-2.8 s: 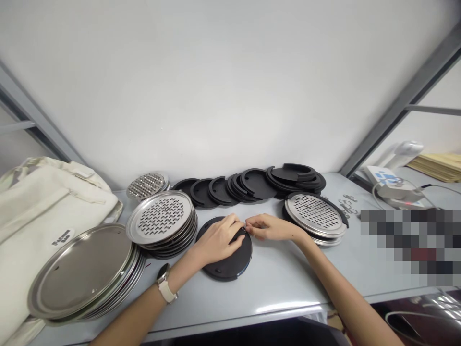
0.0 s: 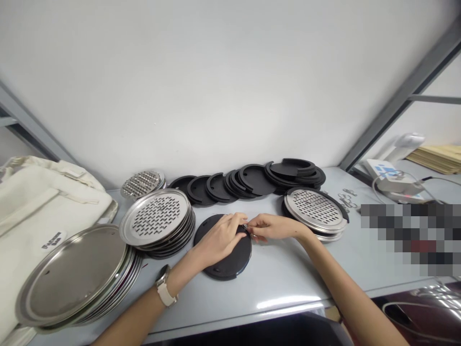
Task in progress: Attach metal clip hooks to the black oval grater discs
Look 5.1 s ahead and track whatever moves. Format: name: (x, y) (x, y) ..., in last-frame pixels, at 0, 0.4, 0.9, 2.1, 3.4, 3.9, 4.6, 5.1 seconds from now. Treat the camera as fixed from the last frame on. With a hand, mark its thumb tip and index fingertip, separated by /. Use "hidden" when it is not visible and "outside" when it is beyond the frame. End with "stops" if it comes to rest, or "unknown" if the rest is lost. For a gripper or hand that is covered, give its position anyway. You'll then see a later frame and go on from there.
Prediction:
right hand: (252, 232)/(259, 241) (253, 233)/(261, 240) (257, 234)/(263, 240) (242, 224)/(251, 234) (242, 226)/(253, 237) stops

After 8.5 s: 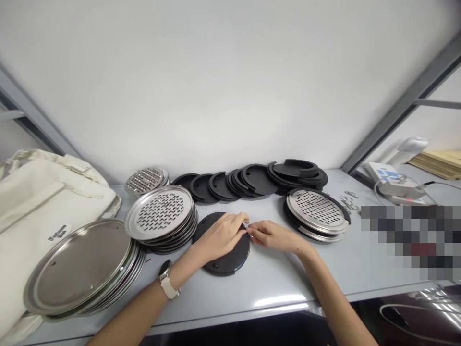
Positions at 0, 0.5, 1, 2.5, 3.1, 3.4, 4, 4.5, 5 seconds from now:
small metal clip hook: (246, 226) (246, 225) (246, 226) (246, 226) (246, 226) (246, 226) (245, 226) (246, 224) (250, 215)
right hand: (248, 231)/(258, 244) (248, 231)/(258, 243) (248, 231)/(258, 243) (246, 229)/(259, 243) (247, 229)/(259, 243) (246, 229)/(259, 243) (247, 229)/(258, 243) (247, 227)/(257, 241) (250, 220)/(254, 226)

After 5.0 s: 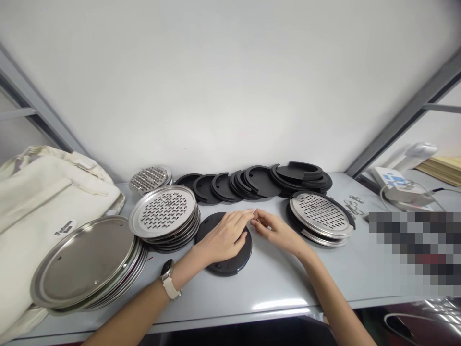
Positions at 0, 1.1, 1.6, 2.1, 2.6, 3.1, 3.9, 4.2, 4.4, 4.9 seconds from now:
small metal clip hook: (253, 216) (250, 223) (248, 222) (238, 219) (245, 222) (246, 223) (247, 226) stops
left hand: (245, 233)/(258, 219) (242, 225)/(249, 227) (238, 223)/(248, 224) (236, 217)/(242, 220) (236, 223)/(241, 224) (243, 233)/(249, 221) (243, 238)/(250, 227) stops
right hand: (252, 221)/(256, 227) (252, 223)/(254, 228) (255, 218)/(252, 223) (246, 228)/(242, 223) (252, 228)/(245, 222) (249, 229)/(241, 225) (249, 231)/(242, 230) (250, 233)/(247, 232) stops

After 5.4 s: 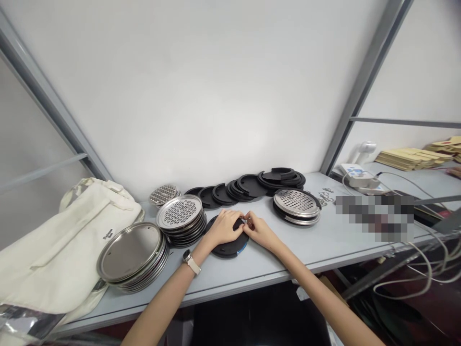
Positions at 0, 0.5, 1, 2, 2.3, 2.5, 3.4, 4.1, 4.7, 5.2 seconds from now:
left hand: (242, 225)/(245, 220) (242, 225)/(244, 222) (242, 224)/(246, 220) (242, 225)/(249, 215) stops
right hand: (245, 226)/(245, 222) (245, 225)/(246, 222) (245, 223)/(247, 223) (247, 224)/(245, 227) (246, 223)/(245, 227) (245, 222)/(243, 224) (245, 225)/(247, 230) stops

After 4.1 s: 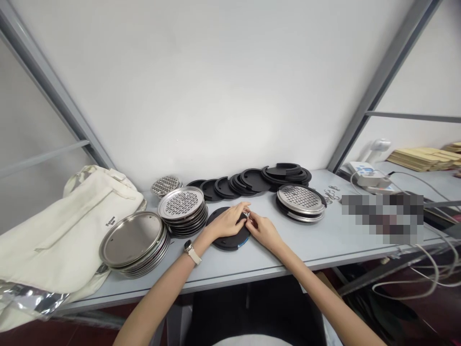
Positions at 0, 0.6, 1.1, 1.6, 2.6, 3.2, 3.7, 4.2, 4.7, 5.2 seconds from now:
left hand: (244, 220)/(252, 205) (242, 217)/(252, 206) (242, 219)/(250, 207) (244, 220)/(250, 217) (244, 220)/(250, 212) (244, 220)/(249, 213) (243, 220)/(247, 214) (244, 220)/(248, 213) (244, 219)/(251, 215) (244, 219)/(251, 215)

